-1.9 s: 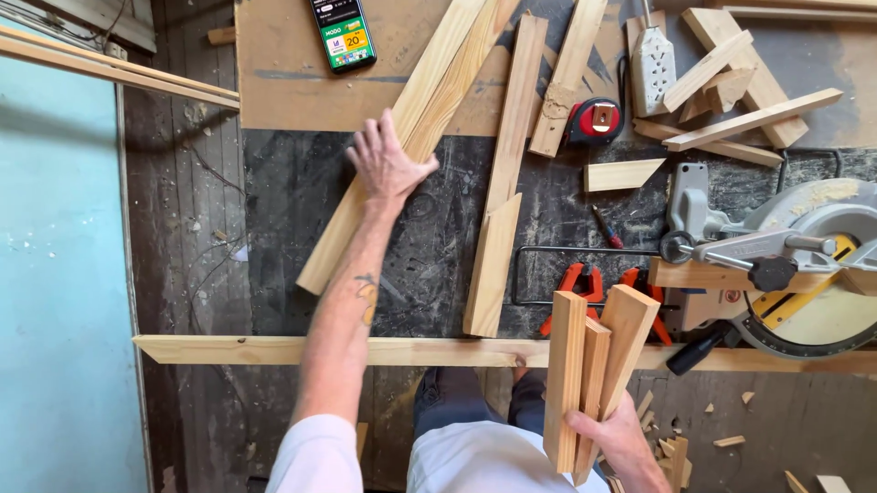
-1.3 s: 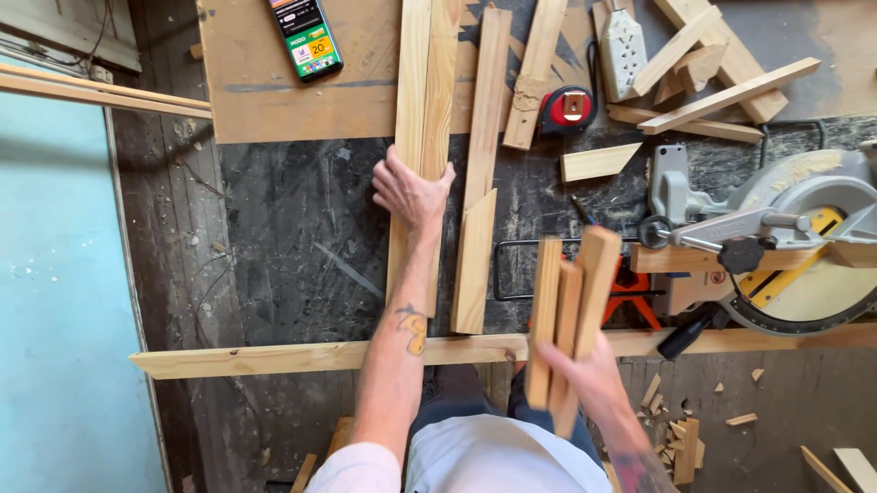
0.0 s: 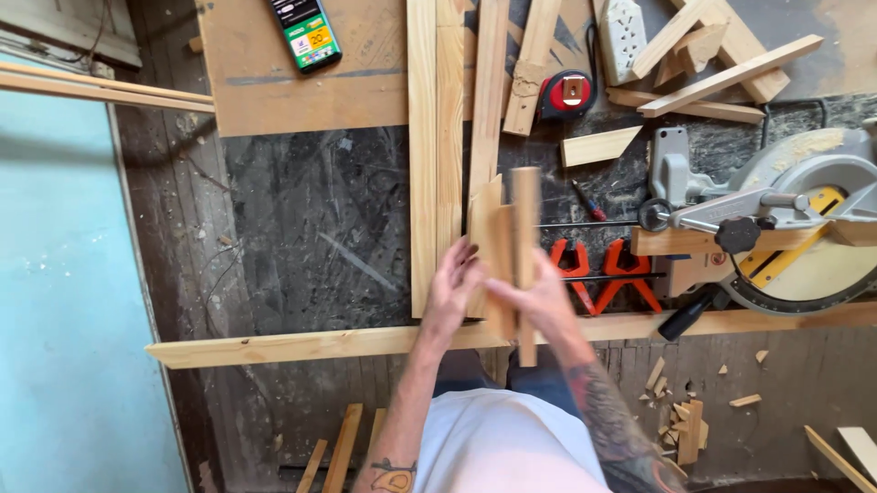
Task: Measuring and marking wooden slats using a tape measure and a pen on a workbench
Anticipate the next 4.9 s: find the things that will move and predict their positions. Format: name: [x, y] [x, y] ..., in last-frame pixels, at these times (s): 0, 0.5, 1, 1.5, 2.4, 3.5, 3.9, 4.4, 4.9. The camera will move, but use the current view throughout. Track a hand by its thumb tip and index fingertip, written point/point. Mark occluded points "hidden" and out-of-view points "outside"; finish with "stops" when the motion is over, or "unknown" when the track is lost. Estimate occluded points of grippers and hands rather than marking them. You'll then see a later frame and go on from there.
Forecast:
bunch of short brownish wood pieces: [504, 267] [414, 242] [417, 243] [415, 230] [430, 233] [442, 239] stops
short mitred pine piece: [525, 253] [450, 232] [453, 232] [445, 224] [516, 254] [421, 238] [410, 273] [393, 292] [424, 234]
short wood piece with scribble: [532, 62] [532, 62] [532, 62] [532, 62] [532, 62] [532, 62] [532, 62] [536, 51] [470, 172]
left hand: [487, 266]/[464, 238] [428, 252]/[397, 235] [436, 243]/[401, 221] [419, 240]/[403, 224] [457, 253]/[440, 239] [446, 254]/[430, 250] [440, 273]/[405, 258] [418, 292]/[380, 280] [440, 257]/[404, 227]
right hand: [492, 287]/[515, 249] [421, 260]/[452, 240] [429, 255]/[460, 240] [432, 258]/[461, 236] [492, 279]/[514, 250] [422, 301]/[433, 261] [521, 146]/[540, 130] [517, 59]/[557, 22] [459, 211]/[473, 181]

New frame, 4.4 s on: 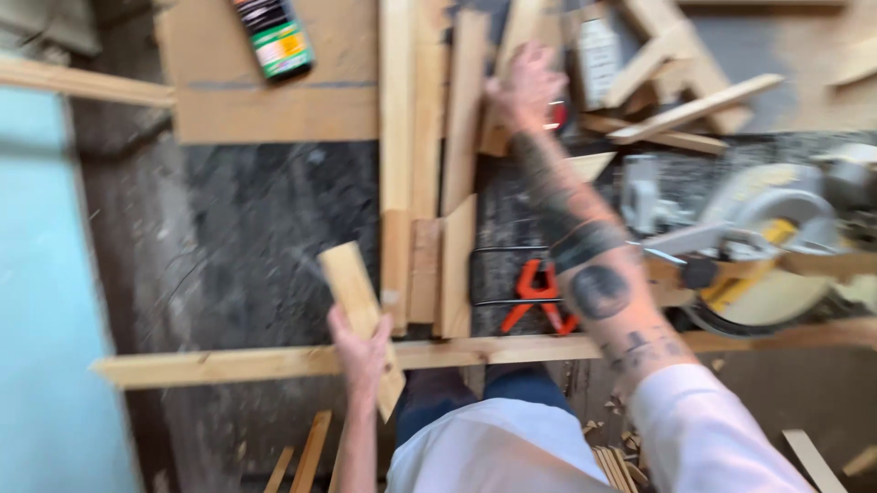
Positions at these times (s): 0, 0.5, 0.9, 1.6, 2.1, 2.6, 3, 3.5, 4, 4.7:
pair of long pine boards: [412, 96] [412, 96] [412, 96] [412, 96] [407, 98] [405, 94] [389, 85] [383, 89] [392, 57] [392, 57]
medium-length pinkish slat: [462, 144] [462, 144] [462, 144] [462, 144] [459, 162] [448, 152] [435, 148] [432, 147] [441, 133] [441, 133]
short pointed pine piece: [458, 267] [458, 267] [454, 248] [451, 266] [442, 261] [441, 257] [432, 259] [436, 255] [448, 253] [448, 253]
short mitred pine piece: [360, 315] [387, 261] [384, 263] [384, 259] [383, 262] [385, 261] [374, 260] [379, 258] [399, 254] [399, 254]
short wood piece with scribble: [511, 75] [442, 200] [418, 259] [418, 259] [412, 259] [414, 256] [403, 253] [407, 255] [422, 241] [422, 241]
left hand: [386, 317]/[348, 302] [410, 280]/[373, 249] [403, 270]/[374, 245] [413, 274]/[375, 248] [404, 272]/[369, 251] [415, 276]/[378, 251] [397, 267]/[367, 248] [401, 268]/[367, 247] [384, 246]/[361, 238] [551, 203]/[531, 163]
right hand: [493, 83]/[532, 49] [429, 240]/[444, 212] [429, 293]/[441, 283] [441, 351]/[469, 318] [435, 311]/[456, 278] [425, 313]/[455, 276] [418, 309]/[448, 266] [421, 309]/[451, 268] [428, 319]/[460, 279] [764, 44]/[773, 3]

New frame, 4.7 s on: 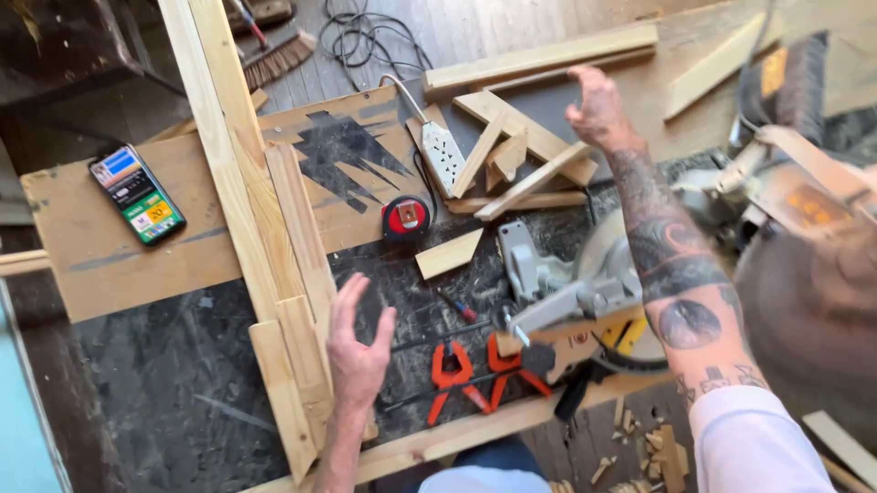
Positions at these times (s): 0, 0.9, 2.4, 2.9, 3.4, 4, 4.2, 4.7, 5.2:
wide mitred pine piece: [528, 134] [535, 128] [246, 438] [259, 402] [280, 379] [278, 364] [275, 368] [290, 365] [282, 374]
wide mitred pine piece: [715, 68] [715, 68] hidden hidden [352, 345] [328, 347] [324, 349] stops
left hand: [391, 312]/[364, 278] [429, 314]/[420, 291] [275, 421]/[230, 424] [297, 410]/[256, 391] [304, 386]/[268, 371] [304, 374]/[267, 360] [288, 382]/[262, 366] [296, 392]/[273, 373] [303, 401]/[276, 382]
right hand: [574, 104]/[568, 71] [549, 160]/[552, 120] unknown

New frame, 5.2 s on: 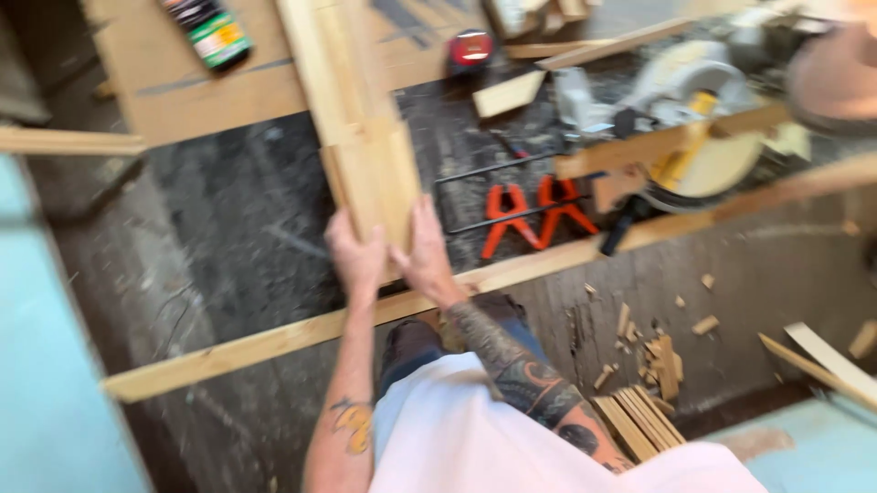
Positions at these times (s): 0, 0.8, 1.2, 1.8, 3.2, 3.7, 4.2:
long mitred wooden slat: [528, 266] [599, 257] [701, 220] [687, 219] [788, 278] [851, 199] [762, 168]
wide mitred pine piece: [359, 199] [376, 209] stops
wide mitred pine piece: [393, 185] [404, 202] stops
left hand: [377, 229]/[351, 211] [470, 314]/[467, 278] [464, 297]/[467, 265] [445, 293]/[447, 265] [500, 342]/[496, 328] [479, 269]/[477, 272] [482, 250]/[459, 239]
right hand: [395, 250]/[416, 203] [634, 287]/[645, 246] [651, 231]/[646, 225] [686, 225]/[687, 211] [828, 266]/[839, 249] outside [837, 147]/[839, 115]

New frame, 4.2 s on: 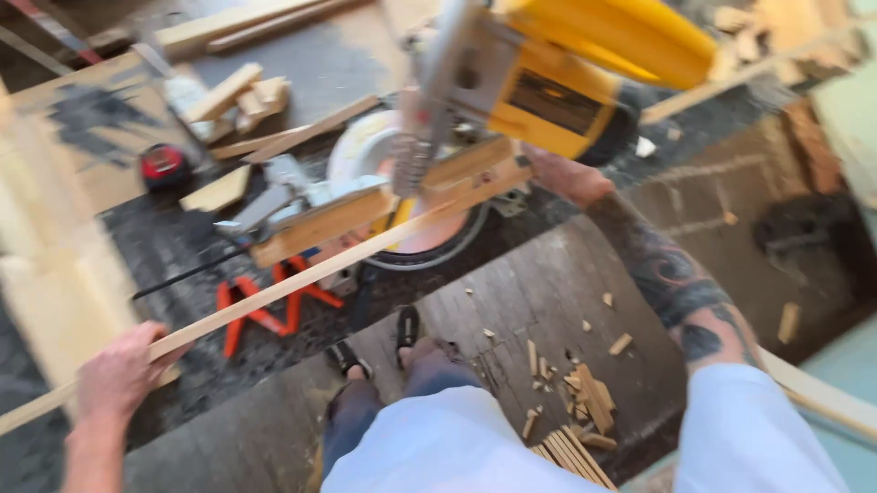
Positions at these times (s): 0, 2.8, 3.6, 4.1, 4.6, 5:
long mitred wooden slat: [438, 215] [149, 329] [154, 321] [45, 358] stops
left hand: [188, 350]/[161, 344] [102, 367]/[73, 354] [73, 374]/[49, 363] [34, 395]/[43, 399] [160, 486]/[167, 482] [171, 491]/[182, 485]
right hand: [527, 178]/[515, 149] [447, 199]/[446, 184] [423, 203]/[413, 183] [368, 305]/[376, 306] [183, 201]/[174, 160] [186, 189]/[168, 150]

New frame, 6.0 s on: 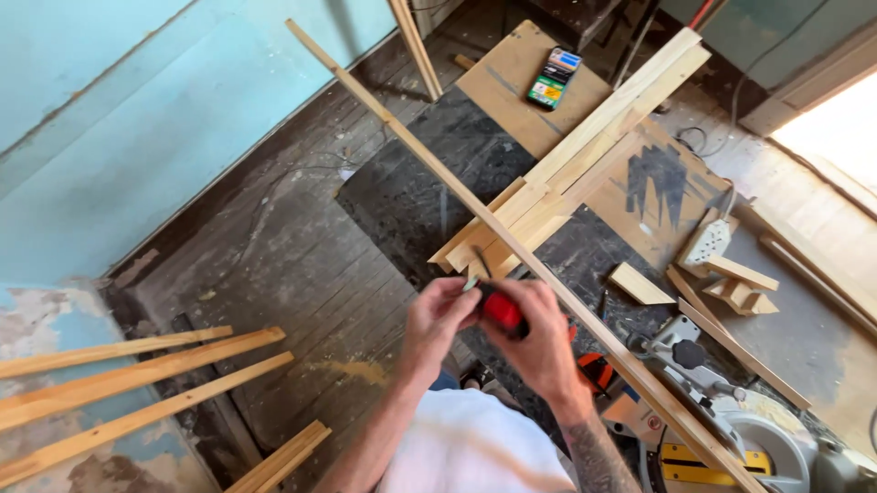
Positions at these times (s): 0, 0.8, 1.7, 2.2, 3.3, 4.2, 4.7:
red tape measure: [502, 311] [446, 254] [478, 169] [480, 173] [479, 161] [626, 364] [716, 433]
left hand: [484, 295]/[476, 282] [380, 211]/[379, 203] [336, 64]/[335, 62] [356, 72]/[350, 72] [413, 120]/[429, 88] [437, 195]/[443, 176] [434, 196]/[440, 177]
right hand: [483, 324]/[496, 278] [433, 282]/[440, 234] [471, 184]/[479, 189] [466, 176]/[474, 186] [463, 189]/[482, 182] [614, 378]/[630, 339] [699, 454]/[712, 417]

